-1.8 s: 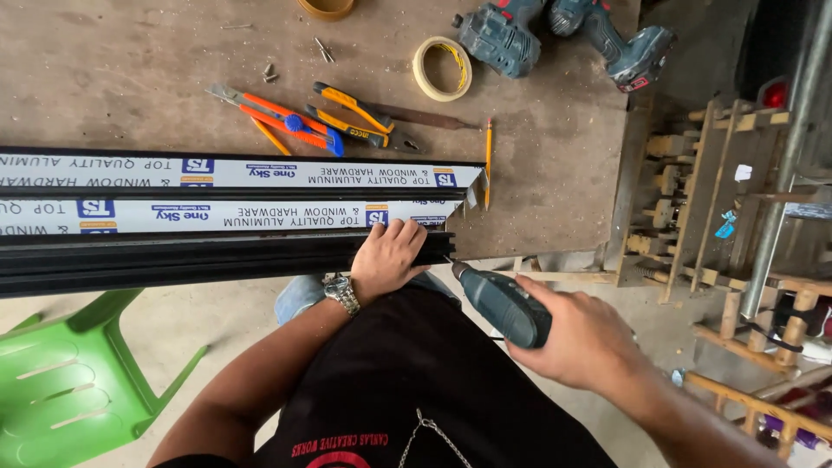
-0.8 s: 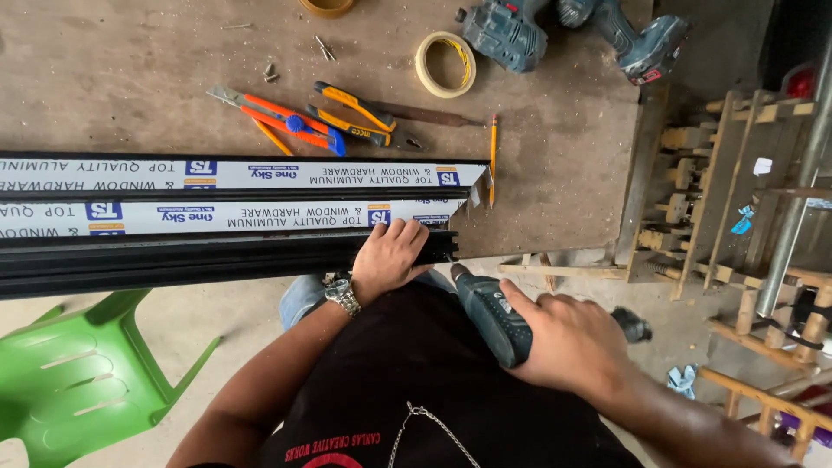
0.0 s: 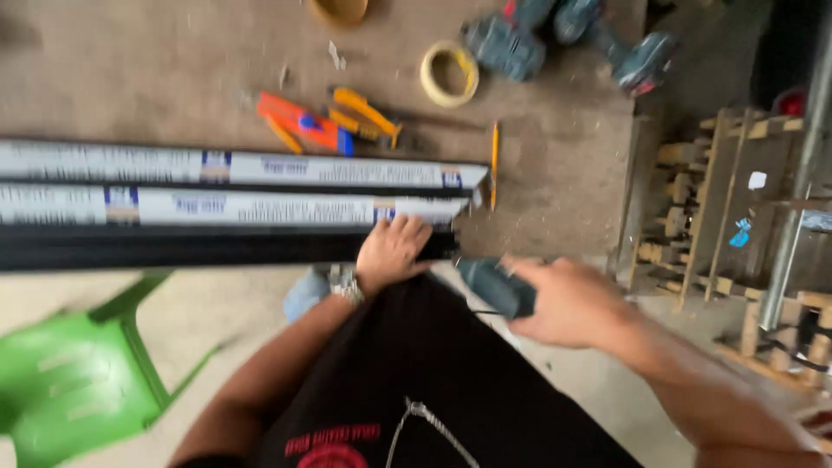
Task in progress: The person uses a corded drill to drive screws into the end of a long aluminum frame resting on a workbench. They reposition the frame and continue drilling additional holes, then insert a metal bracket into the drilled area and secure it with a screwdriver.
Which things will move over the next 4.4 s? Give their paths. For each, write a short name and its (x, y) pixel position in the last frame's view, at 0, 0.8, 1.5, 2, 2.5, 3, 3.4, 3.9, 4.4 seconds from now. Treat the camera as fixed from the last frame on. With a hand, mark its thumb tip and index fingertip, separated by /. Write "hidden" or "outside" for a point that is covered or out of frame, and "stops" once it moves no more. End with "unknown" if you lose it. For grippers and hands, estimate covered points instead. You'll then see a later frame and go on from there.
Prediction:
corded teal drill: (498, 286) (510, 300) (501, 299) (501, 300) (490, 303) (486, 280) (480, 288) (491, 300) (510, 295)
long black aluminum frame profile: (221, 247) (226, 254) (224, 254) (223, 254) (227, 255) (224, 256) (226, 258) (237, 254) (225, 253)
right hand: (511, 339)/(503, 271) (515, 337)/(523, 283) (502, 336)/(513, 281) (501, 340)/(515, 284) (481, 340)/(500, 282) (480, 315)/(488, 266) (481, 325)/(486, 268) (512, 346)/(488, 275) (520, 342)/(518, 279)

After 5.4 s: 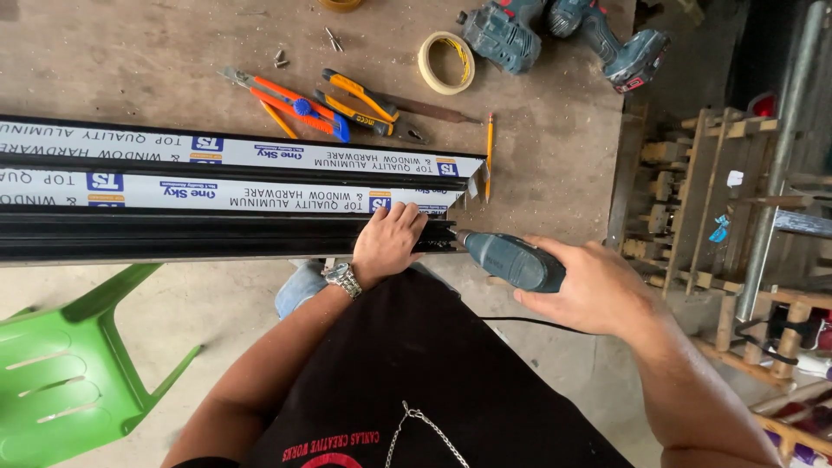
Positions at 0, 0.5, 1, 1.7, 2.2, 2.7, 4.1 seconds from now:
right hand: (517, 296)/(523, 244) (508, 293)/(519, 247) (508, 277)/(519, 234) (520, 295)/(518, 238) (536, 295)/(495, 238) (538, 303)/(525, 244) (496, 300)/(511, 242)

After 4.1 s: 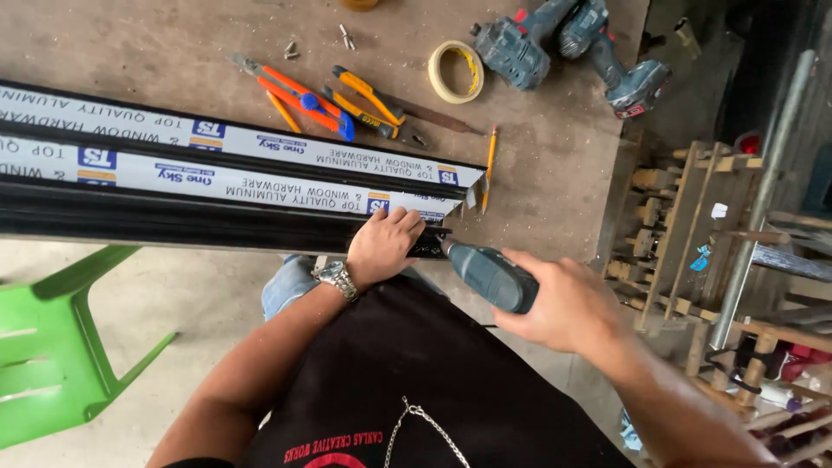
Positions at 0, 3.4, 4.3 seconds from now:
corded teal drill: (494, 277) hidden (562, 197)
long black aluminum frame profile: (218, 225) (48, 215) (213, 227)
left hand: (414, 262)/(418, 225) (198, 237)/(175, 215) (324, 254)/(329, 213)
right hand: (489, 314)/(507, 257) (482, 190)/(541, 145) (533, 220)/(576, 198)

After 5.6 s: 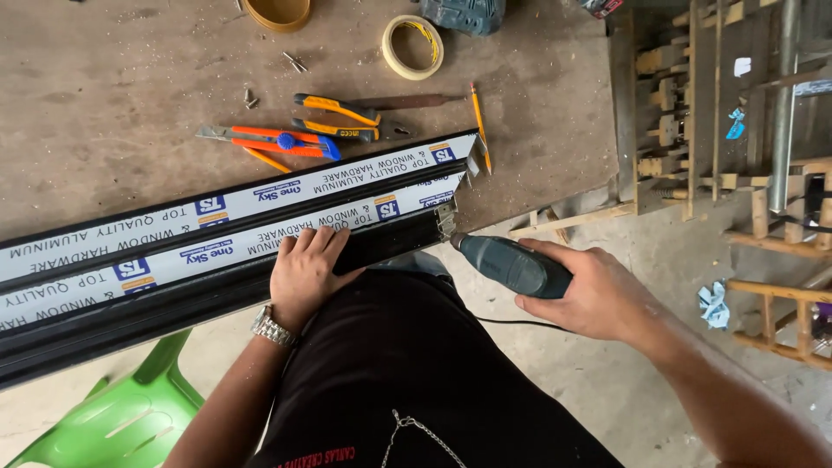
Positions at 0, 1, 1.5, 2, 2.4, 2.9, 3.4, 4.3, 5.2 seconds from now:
corded teal drill: (515, 265) (508, 261) (495, 248) (492, 243) (488, 251) (489, 249) (497, 256) (512, 244) (507, 243)
right hand: (524, 300)/(521, 248) (514, 300)/(512, 247) (504, 283)/(497, 229) (499, 277)/(491, 224) (503, 287)/(494, 232) (511, 282)/(492, 227) (523, 292)/(494, 233) (530, 281)/(510, 231) (523, 281)/(507, 225)

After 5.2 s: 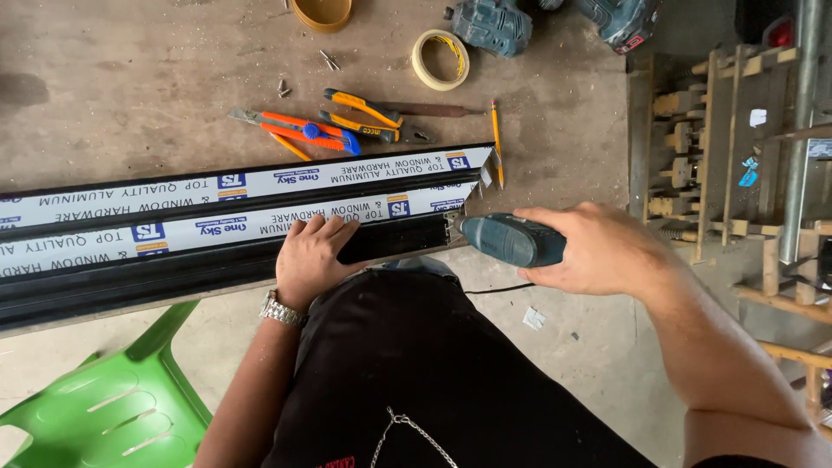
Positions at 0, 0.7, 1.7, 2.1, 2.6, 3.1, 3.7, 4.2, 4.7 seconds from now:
corded teal drill: (515, 241) (510, 242) (502, 244) (499, 231) (482, 222) (585, 213) (622, 279) (626, 286) (631, 293)
long black aluminum frame profile: (224, 268) (222, 269) (221, 268) (223, 269) (217, 271) (205, 269) (38, 347) outside (57, 270)
right hand: (528, 278)/(517, 225) (523, 278)/(513, 226) (512, 280)/(501, 226) (504, 263)/(498, 216) (487, 250)/(492, 234) (588, 264)/(587, 194) (610, 290)/(608, 290) unknown

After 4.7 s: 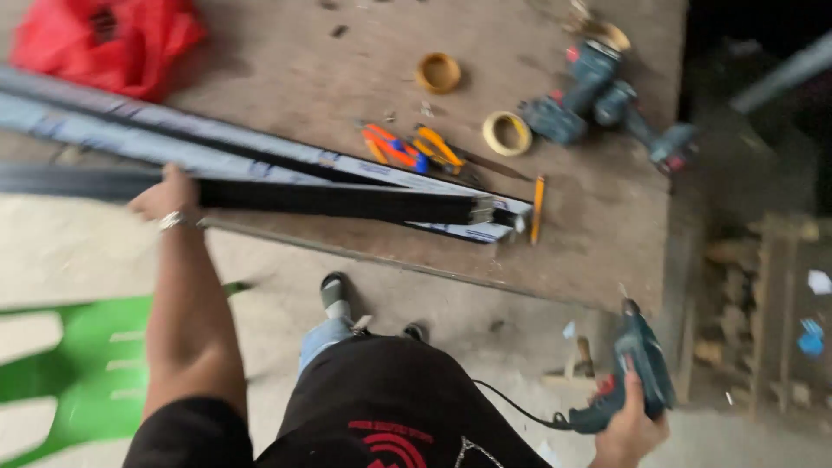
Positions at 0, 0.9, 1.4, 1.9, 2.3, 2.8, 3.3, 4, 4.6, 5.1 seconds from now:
corded teal drill: (640, 368) (603, 325) (501, 289) (483, 268) (482, 266) (479, 265) (474, 256) (466, 236) (464, 226) (465, 227)
long black aluminum frame profile: (189, 192) (268, 232) (278, 218) (279, 216) (278, 217) (277, 217) stops
left hand: (167, 171)/(140, 206) (177, 170)/(171, 175) (387, 262)/(404, 226) stops
right hand: (632, 368)/(631, 375) (588, 344)/(596, 338) (498, 322)/(514, 278) (473, 294)/(497, 260) (473, 290)/(496, 256) (469, 291)/(493, 259) (459, 276)/(487, 252) (452, 252)/(474, 233) (448, 240)/(468, 228) (457, 242)/(474, 227)

